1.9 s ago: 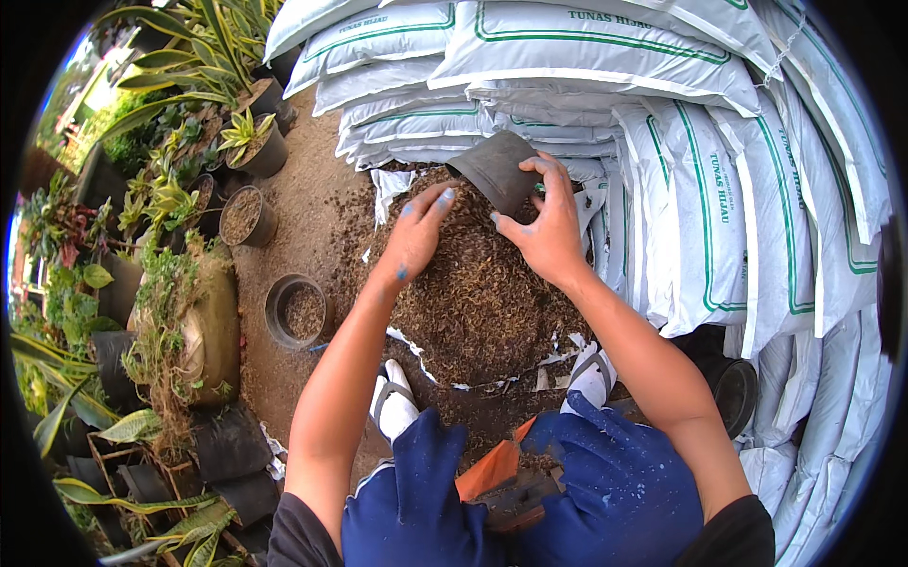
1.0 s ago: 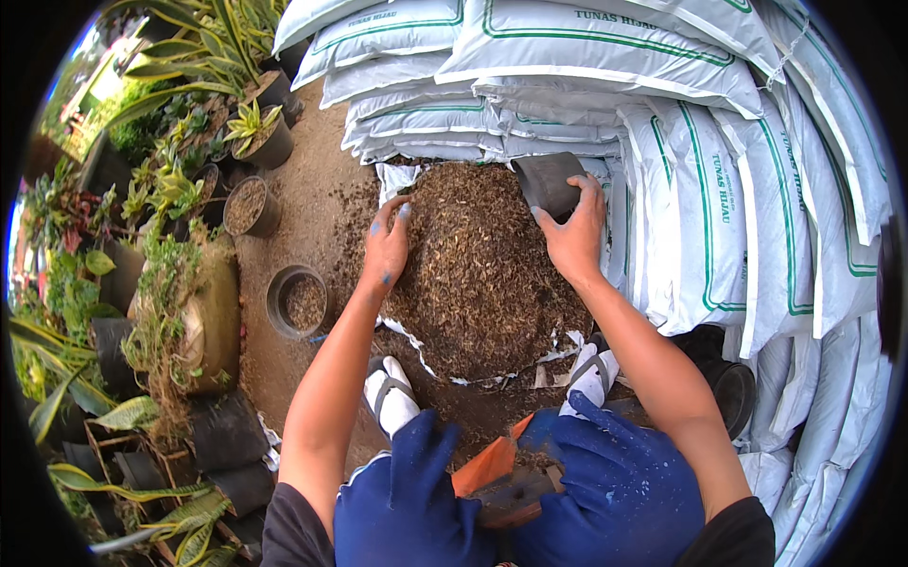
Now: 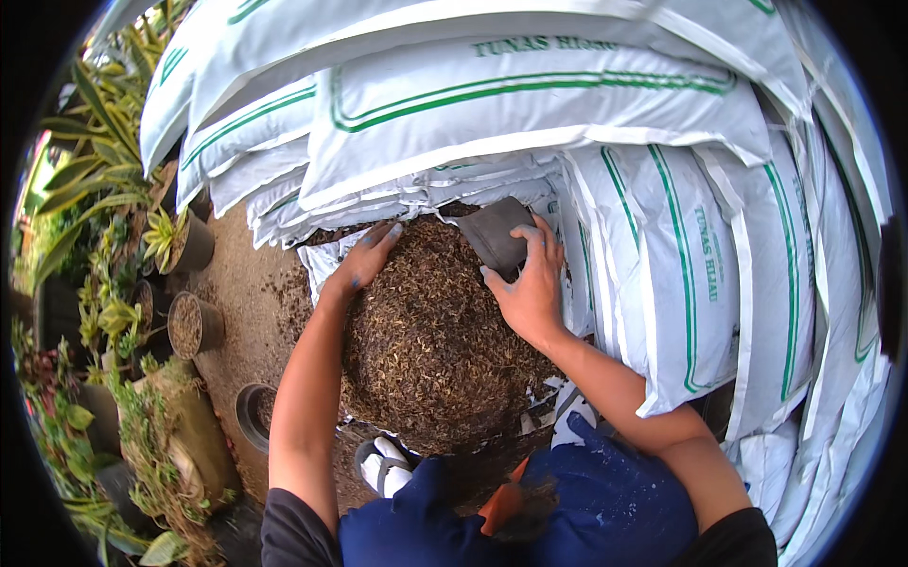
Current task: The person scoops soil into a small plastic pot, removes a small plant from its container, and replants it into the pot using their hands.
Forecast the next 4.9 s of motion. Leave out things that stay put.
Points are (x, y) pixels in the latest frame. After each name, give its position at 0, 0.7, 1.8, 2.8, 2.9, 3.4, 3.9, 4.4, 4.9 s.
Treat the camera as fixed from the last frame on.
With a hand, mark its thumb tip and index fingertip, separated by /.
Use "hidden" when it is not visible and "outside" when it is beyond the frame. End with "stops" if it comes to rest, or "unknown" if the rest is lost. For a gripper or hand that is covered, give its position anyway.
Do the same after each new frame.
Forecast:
small dark plastic pot: (497, 234) (465, 242) (242, 472) (385, 487) (414, 495) (479, 474) (497, 431) (491, 402) (495, 380)
left hand: (396, 227)/(391, 223) (419, 311)/(426, 284) (242, 510)/(231, 479) (348, 494)/(342, 473) (364, 491)/(360, 470) (396, 490)/(395, 460) (436, 447)/(419, 437) (413, 415)/(428, 406) (393, 409)/(386, 400)
right hand: (494, 270)/(519, 234) (469, 280)/(494, 237) (283, 473)/(217, 447) (387, 494)/(396, 469) (422, 490)/(428, 472) (476, 466)/(486, 453) (504, 422)/(515, 412) (503, 393)/(522, 380) (503, 392)/(545, 339)

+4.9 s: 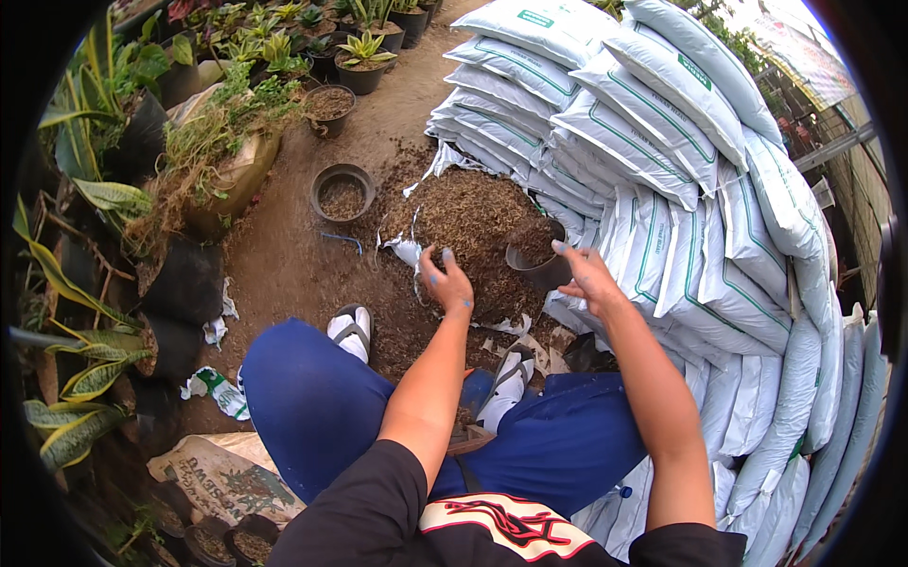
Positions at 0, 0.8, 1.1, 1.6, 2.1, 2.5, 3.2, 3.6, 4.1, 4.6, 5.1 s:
small dark plastic pot: (539, 252) (553, 193) (554, 219) (548, 230) (548, 206) (491, 175) (522, 145) (570, 160) (608, 154) (597, 137) (564, 151)
round plastic pot with soil: (342, 194) (342, 194) (342, 194) (342, 194) (342, 194) (339, 202) (421, 202) (441, 210) (486, 199) (478, 190) (477, 200)
left hand: (445, 249)/(433, 249) (486, 202)/(481, 192) (491, 199)/(492, 192) (527, 199)/(533, 200) (425, 190)/(429, 188) (350, 218)/(352, 232) (388, 210)/(393, 216) (401, 202)/(410, 211) (450, 203)/(460, 207) (444, 203)/(453, 200) (439, 193)/(450, 195)
right hand: (555, 244)/(568, 256) (548, 233)/(576, 199) (550, 241)/(581, 218) (543, 238)/(569, 237) (558, 206)/(571, 214) (517, 179)/(522, 185) (497, 176)/(527, 146) (536, 203)/(565, 159) (563, 209)/(595, 169) (557, 195)/(593, 164) (543, 204)/(567, 169)

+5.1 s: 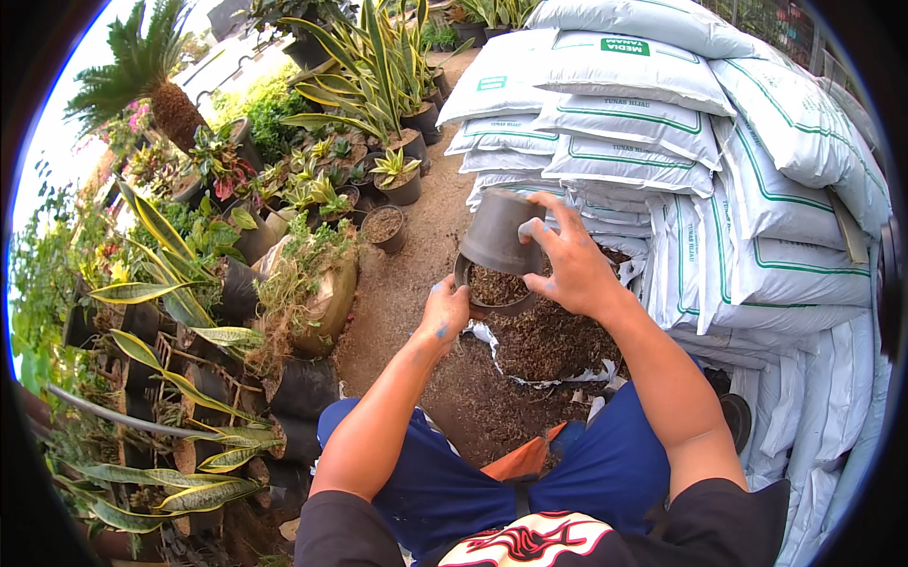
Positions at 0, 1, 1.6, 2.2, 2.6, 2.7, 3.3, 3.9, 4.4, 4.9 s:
small dark plastic pot: (504, 232) (469, 296) (487, 372) (476, 402) stops
round plastic pot with soil: (498, 282) (435, 366) (423, 373) stops
small green plant sprig: hidden hidden hidden hidden hidden hidden (282, 298) (292, 269) (292, 252) (291, 227)
left hand: (465, 287)/(477, 284) (418, 383)/(410, 365) (392, 373)/(404, 354) (326, 352)/(327, 322) (285, 350)/(283, 336) (289, 353)/(286, 337) (286, 338)/(277, 320) (289, 292)/(266, 286) (278, 289)/(269, 296) (275, 226)/(282, 215)
right hand: (531, 273)/(532, 237) (501, 322)/(497, 283) (498, 363)/(514, 351) (412, 346)/(413, 319) (305, 311)/(303, 301) (301, 312)/(299, 303) (278, 285)/(276, 282) (287, 251)/(278, 248) (296, 189)/(288, 174) (282, 190)/(281, 183)

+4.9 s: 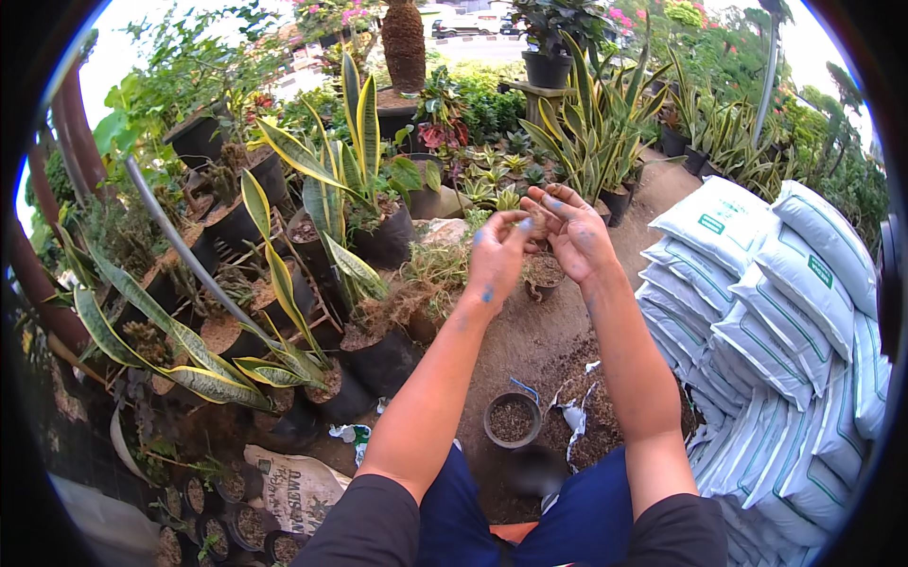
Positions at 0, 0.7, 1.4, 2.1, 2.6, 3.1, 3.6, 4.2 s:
small green plant sprig: (533, 234) (536, 365) (624, 390) hidden hidden hidden hidden hidden
left hand: (525, 223)/(529, 217) (539, 325)/(541, 312) (517, 422)/(510, 412) (493, 417)/(493, 431) (499, 418)/(500, 421) (503, 419)/(501, 417) stops
right hand: (549, 197)/(549, 190) (572, 323)/(576, 310) (564, 390)/(548, 382) (534, 429)/(527, 410) (535, 430)/(528, 406) (529, 436)/(524, 410) (532, 436)/(527, 421) (527, 442)/(525, 420)

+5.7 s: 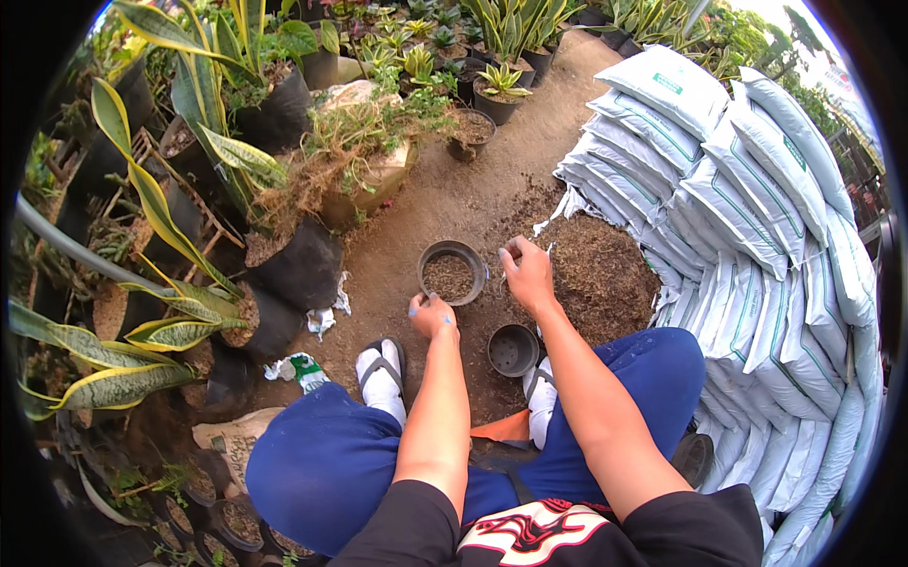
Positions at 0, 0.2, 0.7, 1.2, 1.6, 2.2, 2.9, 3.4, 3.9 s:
small dark plastic pot: (512, 350) (512, 350) (523, 337) (645, 287) (588, 357) (608, 398) (586, 389) (591, 402) (570, 383)
left hand: (428, 295)/(425, 296) (449, 289)/(442, 298) (502, 327)/(499, 320) (606, 274)/(604, 263) (544, 311)/(545, 313) (523, 376)/(518, 374) (536, 361)/(535, 362) (558, 366)/(559, 368) (528, 347)/(529, 351)
right hand: (499, 253)/(505, 254) (497, 272)/(505, 274) (551, 320)/(553, 314) (648, 298)/(657, 293) (599, 361)/(590, 352) (611, 391)/(625, 401) (600, 375)/(590, 378) (595, 391)/(585, 393) (585, 366)/(574, 376)

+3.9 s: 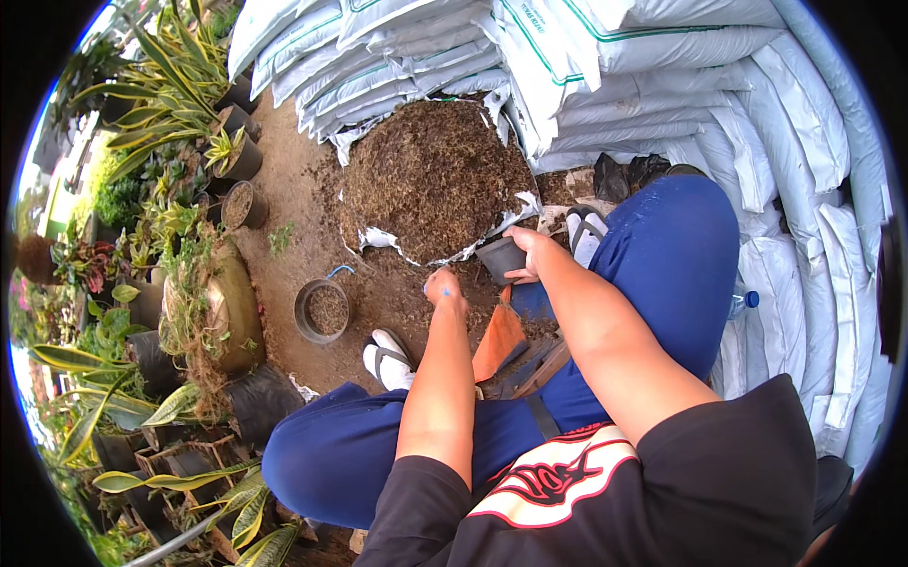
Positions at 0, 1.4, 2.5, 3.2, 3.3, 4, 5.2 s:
small dark plastic pot: (501, 259) (469, 268) (478, 327) (506, 267) (504, 267) (501, 267) (479, 281)
left hand: (448, 268)/(452, 269) (415, 288)/(417, 286) (417, 302)/(421, 303) (473, 321)/(423, 295) (468, 310)/(418, 289) (479, 277)/(449, 260) (437, 308)/(429, 301)
right hand: (500, 232)/(508, 245) (485, 237)/(482, 260) (483, 302)/(494, 305) (529, 269)/(525, 258) (526, 267)/(523, 256) (521, 267)/(525, 253) (494, 272)/(498, 260)

